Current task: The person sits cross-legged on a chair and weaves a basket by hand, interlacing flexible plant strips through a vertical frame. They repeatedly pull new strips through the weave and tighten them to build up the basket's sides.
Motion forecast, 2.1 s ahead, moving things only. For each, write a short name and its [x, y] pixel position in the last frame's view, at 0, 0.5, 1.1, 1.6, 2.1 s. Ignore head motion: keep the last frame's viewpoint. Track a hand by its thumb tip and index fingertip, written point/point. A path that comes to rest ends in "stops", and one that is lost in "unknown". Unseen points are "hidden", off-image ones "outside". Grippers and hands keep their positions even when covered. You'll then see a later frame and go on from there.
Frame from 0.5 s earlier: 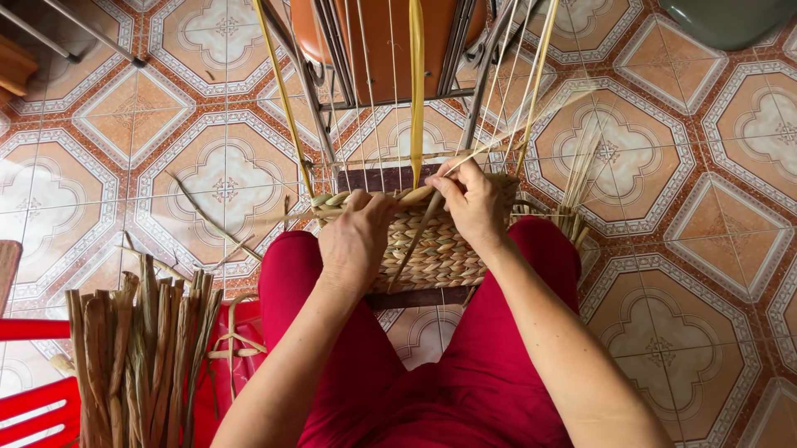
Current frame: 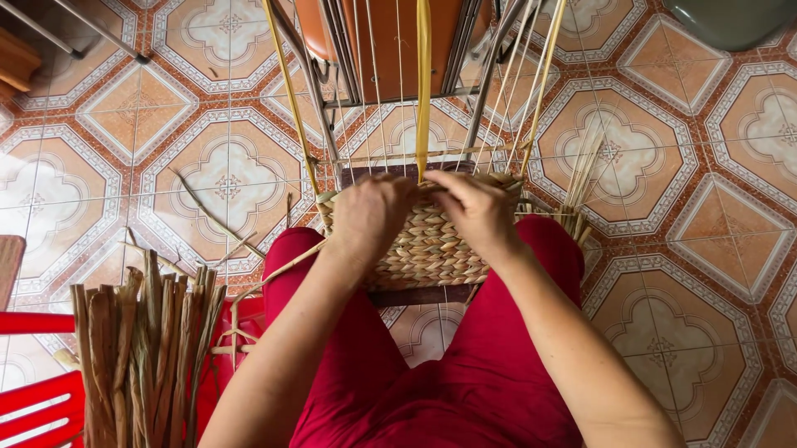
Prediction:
long tan plant strip: [296, 261] [314, 311] hidden hidden hidden
dark-tipped dried plant strip: hidden [401, 146] [426, 166] [417, 202] [401, 232]
left hand: [402, 197]/[399, 197] [412, 213]/[401, 216] [414, 170]/[413, 167] [394, 178]/[396, 186] [348, 198]/[365, 207]
right hand: [438, 182]/[438, 175] [427, 185]/[428, 178] [436, 195]/[428, 176] [442, 198]/[431, 179] [437, 200]/[424, 184]

